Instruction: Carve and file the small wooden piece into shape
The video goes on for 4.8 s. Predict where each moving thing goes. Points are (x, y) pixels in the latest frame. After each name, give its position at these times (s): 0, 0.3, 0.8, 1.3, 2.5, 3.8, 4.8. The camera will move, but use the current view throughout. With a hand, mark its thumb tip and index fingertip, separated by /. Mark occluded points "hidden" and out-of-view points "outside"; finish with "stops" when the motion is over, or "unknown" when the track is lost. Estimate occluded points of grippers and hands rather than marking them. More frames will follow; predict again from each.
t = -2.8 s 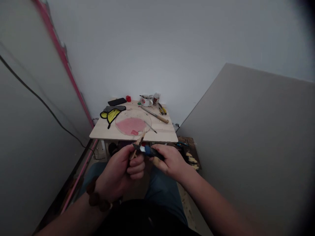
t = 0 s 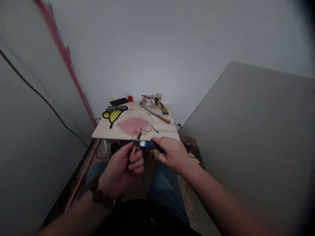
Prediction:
small pale wooden piece: (135, 146) (137, 149) (135, 146) (140, 151) (139, 141) (139, 145) (136, 140)
blue and black utility knife: (150, 145) (154, 144) (148, 148) (175, 127) (149, 142) (149, 142) (147, 141)
left hand: (137, 142)/(132, 154) (140, 144)/(136, 155) (137, 141)/(136, 154) (141, 146)/(142, 158) (141, 144)/(140, 153) (142, 145)/(138, 157) (138, 143)/(137, 158)
right hand: (151, 151)/(150, 142) (155, 147)/(154, 139) (150, 154)/(148, 145) (171, 130)/(168, 129) (149, 147)/(151, 144) (152, 148)/(151, 141) (148, 147)/(149, 141)

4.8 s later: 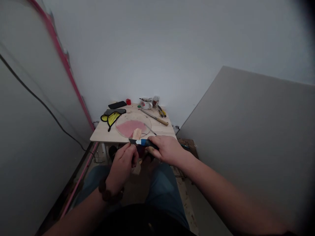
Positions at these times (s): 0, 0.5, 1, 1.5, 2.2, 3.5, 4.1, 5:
small pale wooden piece: (134, 142) (139, 142) (147, 147) (137, 145) (139, 150) (132, 150) (132, 144) (127, 145)
blue and black utility knife: (145, 143) (154, 137) (157, 131) (149, 145) (153, 136) (170, 120) (161, 139) (163, 139)
left hand: (136, 145)/(135, 160) (139, 146)/(139, 162) (151, 150)/(149, 162) (141, 147)/(140, 160) (146, 152)/(142, 164) (138, 151)/(140, 155) (135, 147)/(140, 143) (129, 145)/(133, 148)
right hand: (147, 149)/(148, 143) (155, 142)/(154, 137) (150, 140)/(151, 140) (149, 151)/(151, 148) (156, 139)/(157, 138) (169, 123)/(168, 124) (160, 137)/(161, 137) (163, 139)/(162, 140)

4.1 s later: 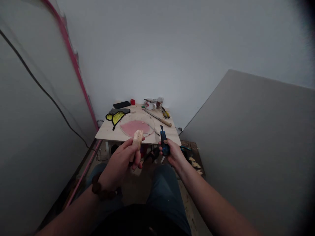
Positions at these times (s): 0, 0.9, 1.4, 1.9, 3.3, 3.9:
blue and black utility knife: (164, 140) (167, 140) (164, 139) (146, 151) (153, 139) (150, 143)
left hand: (139, 146)/(144, 143) (134, 144)/(138, 147) (139, 143)/(137, 147) (137, 151)/(134, 155) (141, 144)/(139, 150) (141, 147)/(136, 155)
right hand: (163, 138)/(164, 138) (167, 140)/(165, 141) (167, 140)/(162, 143) (147, 160)/(148, 153) (157, 145)/(154, 140) (153, 150)/(151, 142)

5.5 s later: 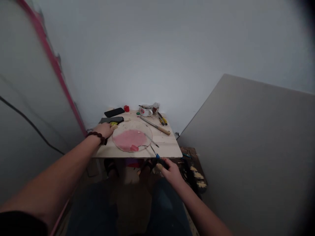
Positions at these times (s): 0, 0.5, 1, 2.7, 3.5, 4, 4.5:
small pale wooden piece: (114, 127) (118, 127) (128, 138) (132, 146) (126, 154) (136, 155) (133, 153)
blue and black utility knife: (159, 159) (162, 158) (162, 167) (142, 145) (138, 148) (150, 139) (146, 150)
left hand: (120, 125)/(115, 130) (122, 128)/(116, 134) (135, 140)/(130, 142) (136, 151)/(137, 152) (132, 153)/(132, 154) (139, 154)/(139, 157) (137, 153)/(139, 156)
right hand: (158, 165)/(157, 162) (161, 166)/(160, 164) (162, 175)/(160, 173) (144, 150)/(146, 146) (141, 153)/(144, 149) (151, 144)/(154, 143) (150, 156)/(150, 150)

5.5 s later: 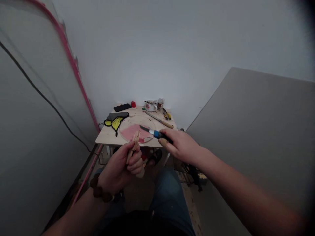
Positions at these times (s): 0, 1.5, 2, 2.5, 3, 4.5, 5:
small pale wooden piece: (133, 147) (138, 152) (135, 153) (138, 153) (133, 155) (139, 153) (146, 148)
blue and black utility knife: (158, 134) (154, 146) (165, 134) (155, 148) (171, 126) (161, 137) (159, 133)
left hand: (139, 141)/(136, 153) (144, 148)/(142, 157) (141, 148)/(142, 154) (144, 150)/(142, 159) (142, 153)/(143, 158) (144, 147)/(142, 162) (149, 152)/(147, 165)
right hand: (159, 140)/(158, 138) (155, 152)/(156, 147) (166, 138)/(166, 137) (155, 155)/(157, 150) (172, 133)/(172, 133) (152, 142)/(156, 146) (150, 140)/(154, 143)

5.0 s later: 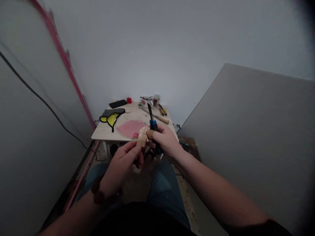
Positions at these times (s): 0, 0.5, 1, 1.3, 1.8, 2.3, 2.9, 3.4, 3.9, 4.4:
small pale wooden piece: (141, 140) (131, 138) (129, 140) (129, 139) (132, 142) (131, 142) (130, 142) (121, 151) (129, 137) (129, 140)
blue and black utility knife: (154, 127) (144, 141) (160, 125) (144, 142) (147, 142) (145, 142) (146, 141) (169, 122) (146, 142) (144, 142)
left hand: (144, 144)/(142, 157) (134, 141)/(134, 147) (132, 143)/(133, 150) (132, 142)/(133, 150) (135, 145)/(134, 152) unknown
right hand: (145, 133)/(149, 136) (142, 148)/(145, 147) (159, 128)/(157, 130) (142, 148)/(144, 147) (148, 144)/(149, 140) (144, 146)/(145, 142) (145, 147)/(146, 141) (163, 131)/(165, 131) (145, 147)/(143, 142) (145, 146)/(143, 138)

